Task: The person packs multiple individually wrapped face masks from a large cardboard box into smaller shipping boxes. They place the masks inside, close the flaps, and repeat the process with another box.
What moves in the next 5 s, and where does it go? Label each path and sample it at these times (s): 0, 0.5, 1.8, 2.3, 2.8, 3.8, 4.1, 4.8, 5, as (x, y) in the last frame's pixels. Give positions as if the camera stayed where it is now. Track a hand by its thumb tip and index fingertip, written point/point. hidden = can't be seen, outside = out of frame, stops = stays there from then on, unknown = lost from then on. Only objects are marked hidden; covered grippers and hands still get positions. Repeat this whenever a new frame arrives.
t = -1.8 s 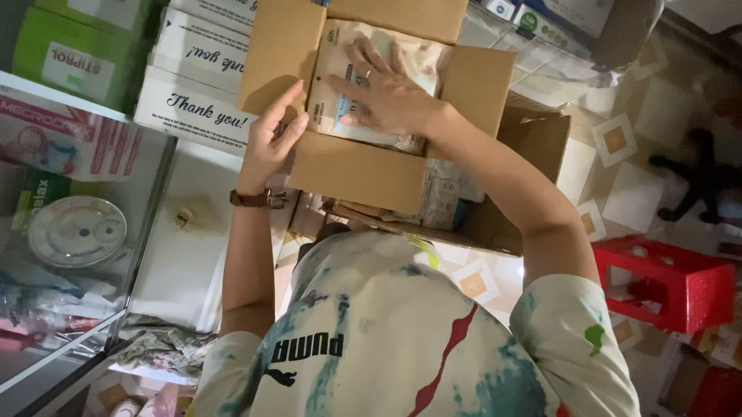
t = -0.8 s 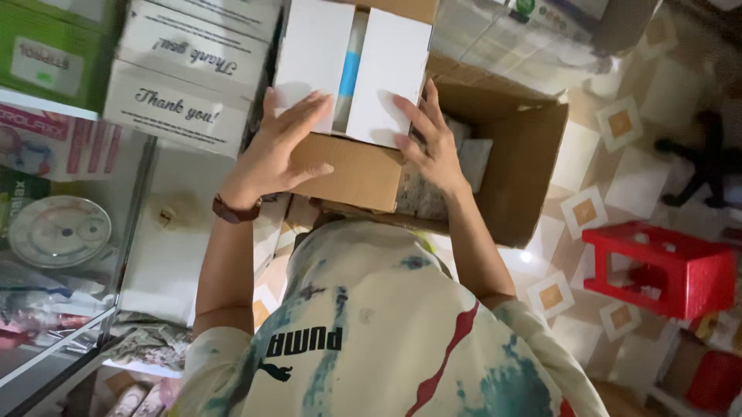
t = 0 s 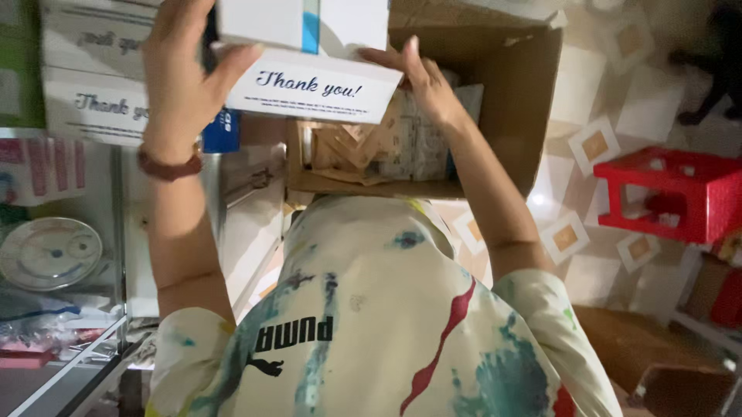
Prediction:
white "Thank you" cardboard box: (307, 49) (311, 39) outside outside outside hidden hidden hidden hidden
white "Thank you" cardboard box: (102, 74) (102, 74) (102, 74) (102, 74) (102, 74) (145, 57) (141, 54) (165, 86) (151, 96)
left hand: (254, 52)/outside (274, 21)/outside unknown
right hand: (411, 54)/(372, 53) (369, 96)/(389, 49) outside outside outside (244, 52)/(249, 39) (223, 61)/(250, 33) (265, 108)/(270, 77) (322, 128)/(309, 77)

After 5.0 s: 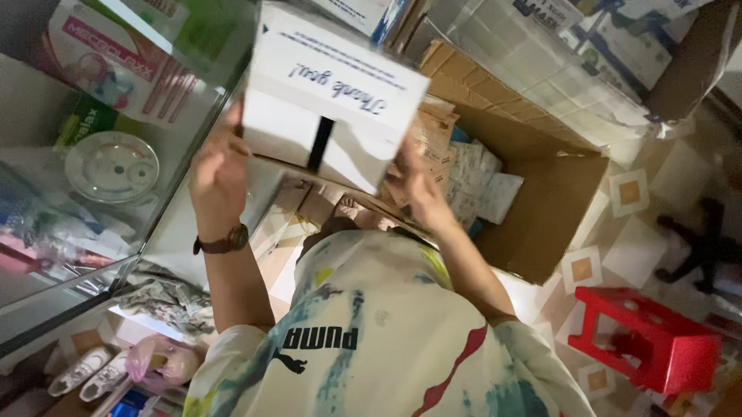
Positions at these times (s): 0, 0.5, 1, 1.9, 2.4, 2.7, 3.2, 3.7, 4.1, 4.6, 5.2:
white "Thank you" cardboard box: (329, 114) (407, 152) (406, 150) (387, 138) (391, 132) (389, 135) (364, 126) (320, 99) (337, 106) (349, 120) (338, 120)
left hand: (223, 147)/(236, 131) (352, 216)/(364, 155) (359, 171)/(366, 126) (346, 35)/outside (369, 85)/(365, 38) (375, 161)/(398, 116) (251, 156)/(253, 134) (191, 94)/(190, 78) (263, 105)/(207, 67) (292, 171)/(257, 90) (296, 163)/(261, 95)
right hand: (417, 178)/(407, 130) (419, 170)/(486, 121) (405, 177)/(434, 129) (454, 193)/(466, 130) (481, 170)/(470, 161) (479, 169)/(470, 159) (474, 161)/(465, 155) (412, 155)/(408, 136) (411, 166)/(411, 156) (418, 167)/(410, 157) (466, 166)/(454, 165)

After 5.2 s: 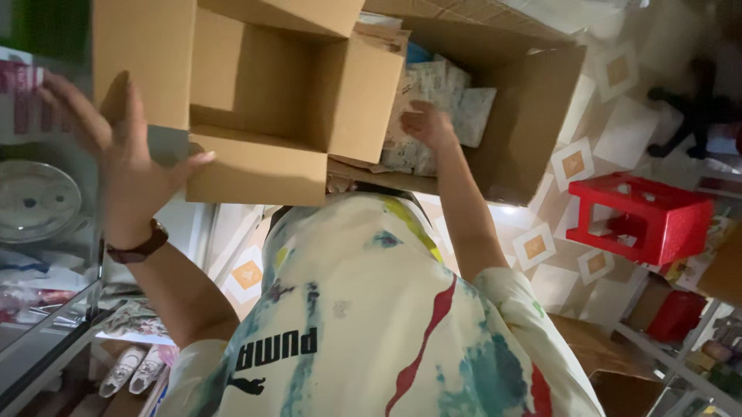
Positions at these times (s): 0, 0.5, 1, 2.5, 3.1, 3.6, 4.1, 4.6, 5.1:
white "Thank you" cardboard box: (264, 87) (264, 87) (264, 87) (264, 87) (255, 84) (240, 79) stops
beige 5D Smart Mask pack: hidden hidden (381, 55) (255, 56) (242, 82) (231, 79) stops
left hand: (206, 165)/(129, 98) (200, 164)/(137, 112) (282, 136)/(262, 93) (150, 145)/(106, 133) (167, 149)/(112, 123) (169, 141)/(118, 117) (212, 127)/(200, 107) (329, 130)/(331, 110) (327, 136)/(326, 115)
right hand: (421, 100)/(409, 101) (374, 103)/(369, 87) (394, 85)/(386, 81) (290, 48)/(280, 34) (238, 65)/(227, 31) (296, 18)/(292, 6) (384, 110)/(383, 91) (362, 112)/(360, 87) (360, 111)/(354, 85)

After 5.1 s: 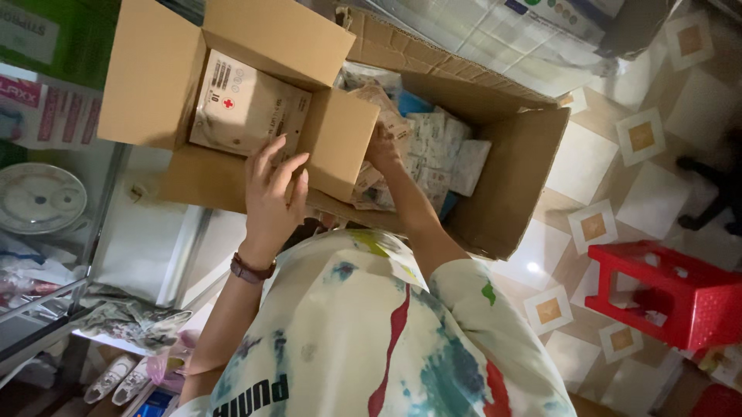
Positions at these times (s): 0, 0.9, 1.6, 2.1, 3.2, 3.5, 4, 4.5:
beige 5D Smart Mask pack: (385, 116) (407, 124) (385, 213) (269, 136) (229, 116) (222, 109) stops
left hand: (304, 174)/(305, 155) (319, 172)/(320, 154) (360, 208)/(363, 190) (230, 160)/(213, 128) (137, 168)/(95, 142) (136, 158)/(100, 136) (254, 157)/(253, 139) (269, 166)/(269, 148)
right hand: (359, 149)/(356, 124) (436, 124)/(425, 121) (441, 190)/(442, 179) (334, 139)/(331, 120) (262, 93)/(267, 81) (339, 68)/(333, 63) (359, 169)/(355, 154) (375, 165)/(363, 144)

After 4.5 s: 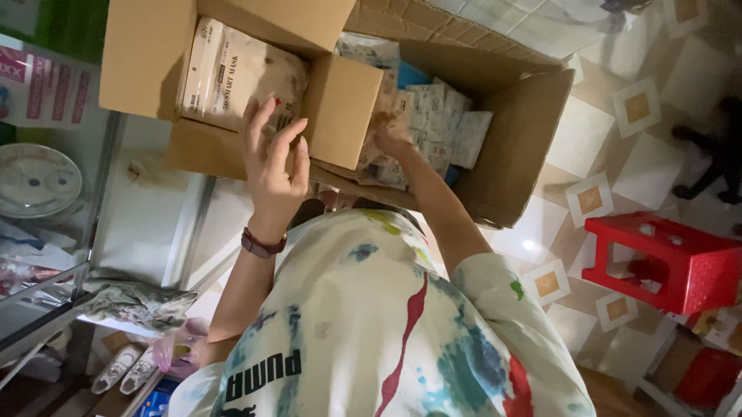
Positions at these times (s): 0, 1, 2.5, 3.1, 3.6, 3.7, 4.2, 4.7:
beige 5D Smart Mask pack: (385, 116) (400, 133) (258, 102) (226, 87) (231, 90) stops
beige 5D Smart Mask pack: hidden hidden hidden hidden hidden hidden (420, 114) (434, 202)
left hand: (300, 142)/(301, 123) (354, 145)/(333, 97) (250, 65)/(279, 60) (279, 109)/(286, 107) (312, 147)/(313, 108) (310, 150)/(310, 113) (332, 148)/(334, 120) (411, 194)/(432, 165)
right hand: (389, 144)/(377, 122) (435, 179)/(435, 143) (397, 159)/(387, 152) (394, 132)/(393, 121) (371, 153)/(359, 127) (372, 146)/(358, 119) (446, 105)/(452, 85) (476, 174)/(457, 164)

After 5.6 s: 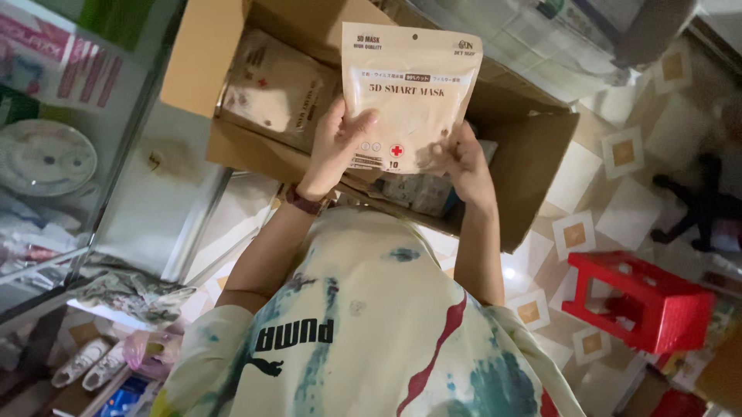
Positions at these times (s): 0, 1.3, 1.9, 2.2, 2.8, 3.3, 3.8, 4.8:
white "Thank you" cardboard box: (282, 87) (278, 89) (277, 86) (283, 89) (299, 92) (297, 83) stops
beige 5D Smart Mask pack: (408, 98) (273, 85) (274, 83) (274, 83) (294, 77) stops
beige 5D Smart Mask pack: hidden hidden hidden hidden hidden (411, 133) (412, 132) (431, 122)
left hand: (376, 118)/(374, 98) (206, 96)/(176, 67) (210, 94)/(189, 69) (227, 94)/(203, 65) (246, 90)/(234, 70) (294, 95)/(287, 71) (342, 102)/(342, 75) (345, 117)/(345, 92)
right hand: (436, 148)/(439, 129) (328, 73)/(320, 50) (311, 128)/(311, 112) (317, 125)/(307, 110) (399, 141)/(399, 132) (408, 151)/(405, 143) (404, 153)/(398, 132) (447, 127)/(445, 112)

